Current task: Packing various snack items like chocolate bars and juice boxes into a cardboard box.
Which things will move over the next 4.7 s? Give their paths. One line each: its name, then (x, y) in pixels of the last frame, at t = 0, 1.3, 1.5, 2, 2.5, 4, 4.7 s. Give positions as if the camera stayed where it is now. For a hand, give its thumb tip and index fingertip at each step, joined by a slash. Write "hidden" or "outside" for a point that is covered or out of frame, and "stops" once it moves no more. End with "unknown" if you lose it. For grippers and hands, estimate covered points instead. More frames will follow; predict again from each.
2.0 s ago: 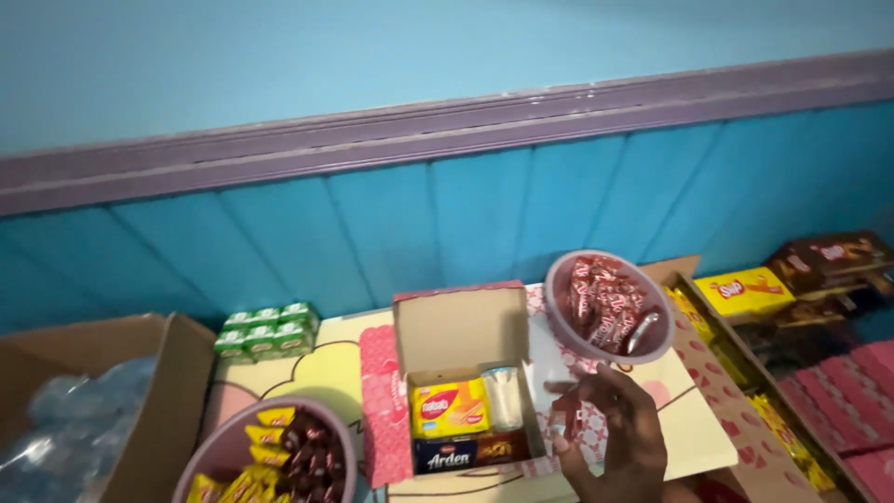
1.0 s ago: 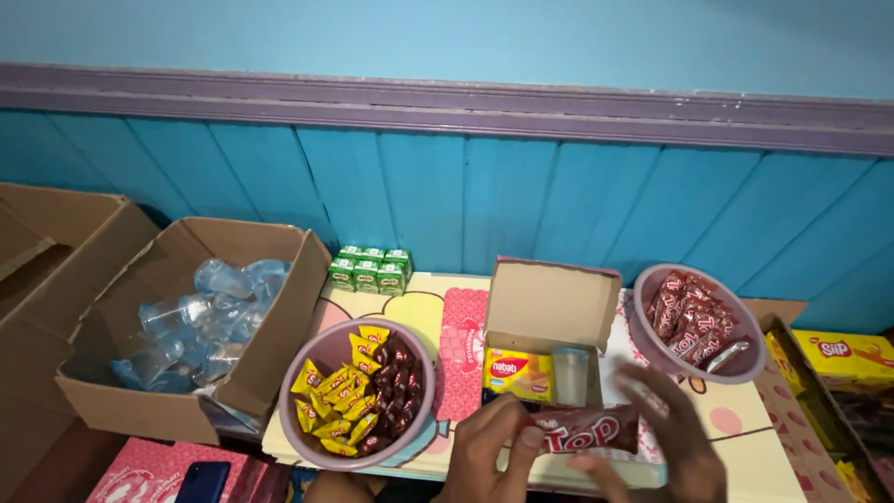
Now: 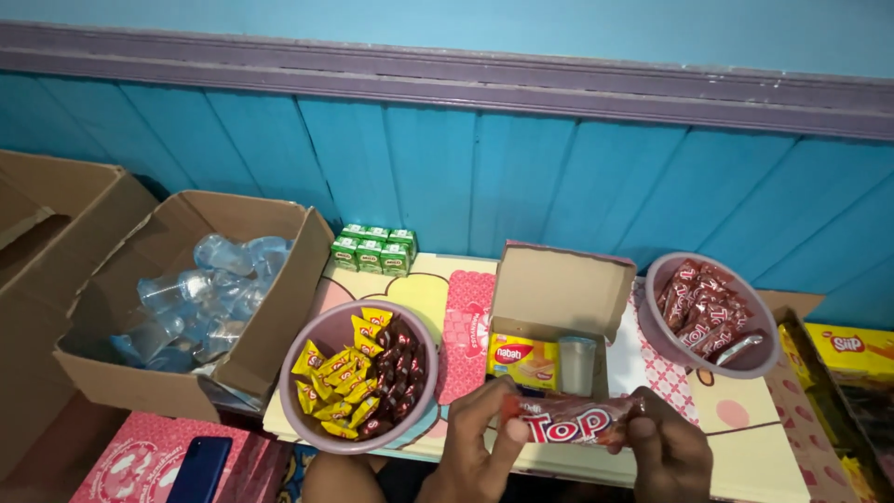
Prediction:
red-brown Top chocolate bar: (573, 422) (535, 422) (537, 419) (537, 427) (543, 433) (537, 428) (563, 417)
left hand: (523, 423)/(519, 433) (542, 433)/(523, 392) (544, 432)/(522, 397) (552, 443)/(522, 406) (565, 449)/(534, 410) (560, 442)/(526, 405) (514, 416)/(528, 414)
right hand: (638, 420)/(614, 420) (618, 421)/(576, 442) (638, 433)/(581, 452) (581, 445)/(591, 462) (604, 426)/(589, 445) (583, 445)/(575, 447) (619, 427)/(610, 441)

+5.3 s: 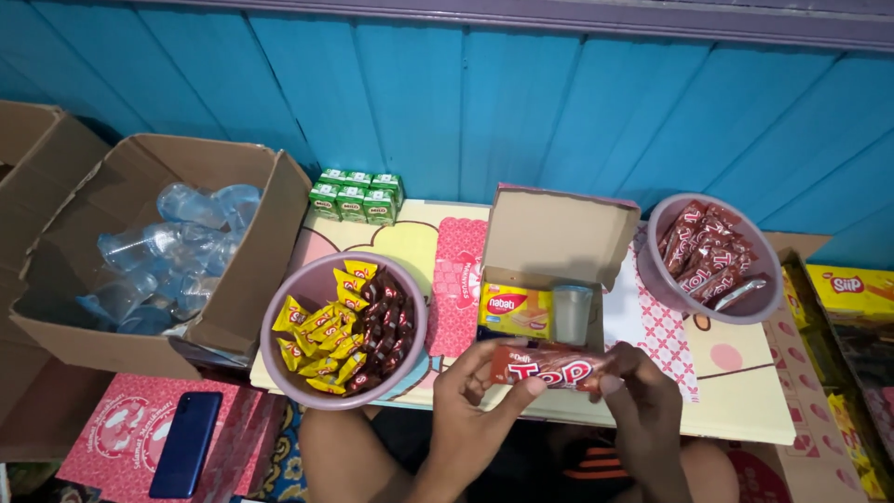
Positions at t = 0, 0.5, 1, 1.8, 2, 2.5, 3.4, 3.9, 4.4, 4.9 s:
red-brown Top chocolate bar: (552, 369) (562, 382) (561, 379) (550, 368) (551, 373) (539, 362) (539, 357) (551, 363) (576, 415) (573, 456)
left hand: (537, 390)/(525, 349) (544, 401)/(541, 372) (543, 397)/(540, 373) (524, 385)/(515, 346) (533, 407)/(525, 339) (519, 391)/(504, 351) (526, 378)/(516, 334) (535, 398)/(519, 328) (544, 444)/(547, 392) (543, 487)/(535, 435)
right hand: (607, 384)/(603, 386) (588, 391)/(595, 370) (555, 404)/(594, 326) (603, 371)/(594, 355) (609, 355)/(612, 327) (603, 373)/(589, 358) (586, 366)/(586, 354) (605, 376)/(598, 354) (597, 448)/(612, 400) (601, 479)/(613, 432)

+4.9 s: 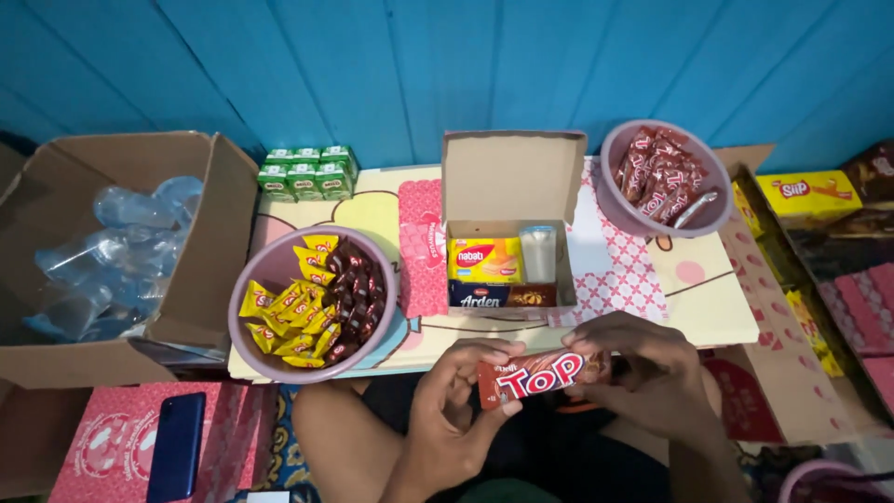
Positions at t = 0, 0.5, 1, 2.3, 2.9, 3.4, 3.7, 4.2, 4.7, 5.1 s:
red-brown Top chocolate bar: (542, 377) (569, 358) (538, 378) (531, 394) (514, 375) (513, 368) (515, 370) (513, 369) (524, 353) (523, 349)
left hand: (516, 410)/(500, 362) (531, 397)/(518, 349) (538, 415)/(527, 358) (520, 399)/(486, 349) (499, 387)/(495, 372) (509, 384)/(500, 368) (499, 382)/(494, 371) (511, 387)/(500, 367) (500, 386)/(493, 370) (489, 379)/(486, 370)
right hand: (574, 397)/(578, 350) (573, 384)/(638, 305) (545, 402)/(548, 359) (561, 389)/(555, 349) (546, 369)/(542, 367) (541, 379)/(536, 375) (548, 377)/(542, 369) (549, 373)/(543, 363) (560, 368)/(560, 337) (530, 378)/(547, 333)

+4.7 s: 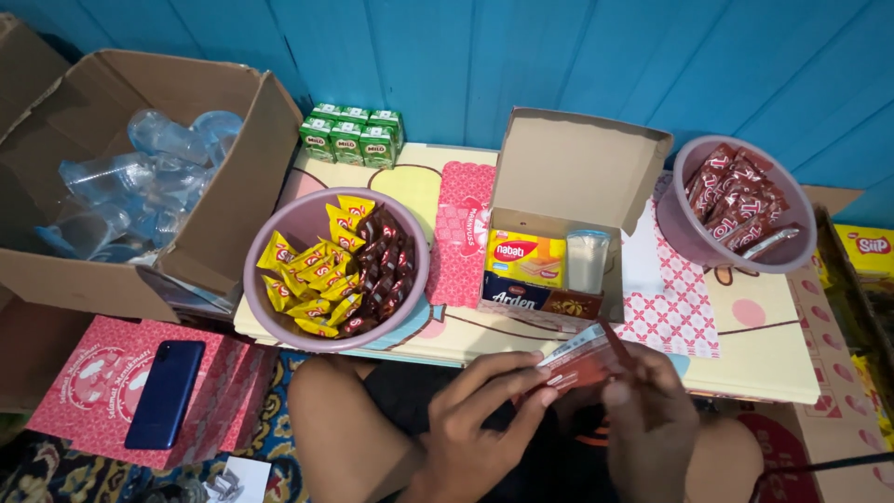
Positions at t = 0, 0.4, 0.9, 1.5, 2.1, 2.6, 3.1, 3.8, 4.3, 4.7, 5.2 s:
red-brown Top chocolate bar: (576, 362) (574, 358) (576, 358) (554, 357) (533, 383) (530, 384) (531, 385) (515, 363) (522, 363) (524, 374) (525, 379)
left hand: (548, 395)/(543, 374) (538, 384)/(537, 373) (538, 381)/(539, 366) (520, 375)/(501, 348) (522, 378)/(495, 346) (522, 377)/(491, 337) (520, 378)/(489, 338) (536, 398)/(503, 354) (487, 372)/(475, 343) (526, 399)/(497, 351) (532, 401)/(497, 359)
right hand: (610, 388)/(613, 352) (570, 392)/(598, 346) (570, 391)/(625, 321) (565, 394)/(586, 366) (539, 390)/(547, 360) (552, 374)/(553, 369) (552, 373)/(550, 369) (537, 391)/(539, 378) (574, 383)/(578, 355) (578, 386)/(586, 365) (580, 390)/(584, 369)

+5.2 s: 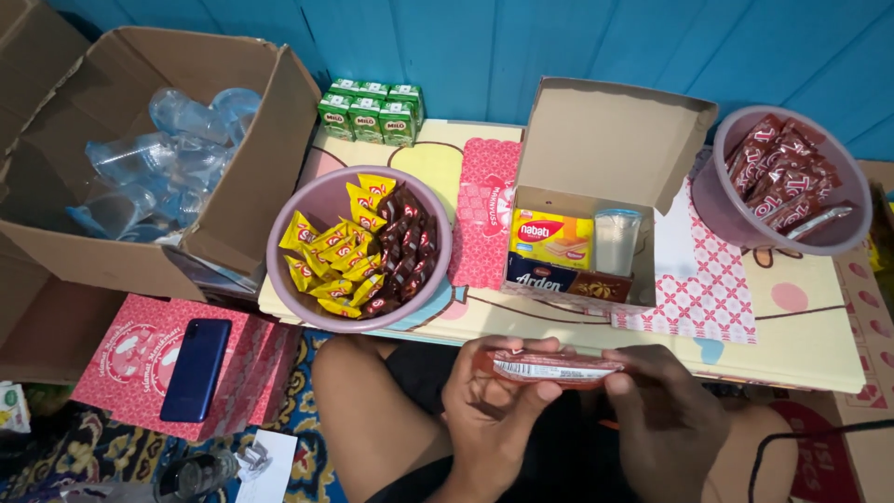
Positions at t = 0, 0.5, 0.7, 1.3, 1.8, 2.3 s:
right hand: (605, 379)/(610, 358) (572, 382)/(608, 362) (594, 379)/(607, 364) (582, 386)/(607, 362) (615, 376)/(603, 362) (614, 375)/(600, 362)

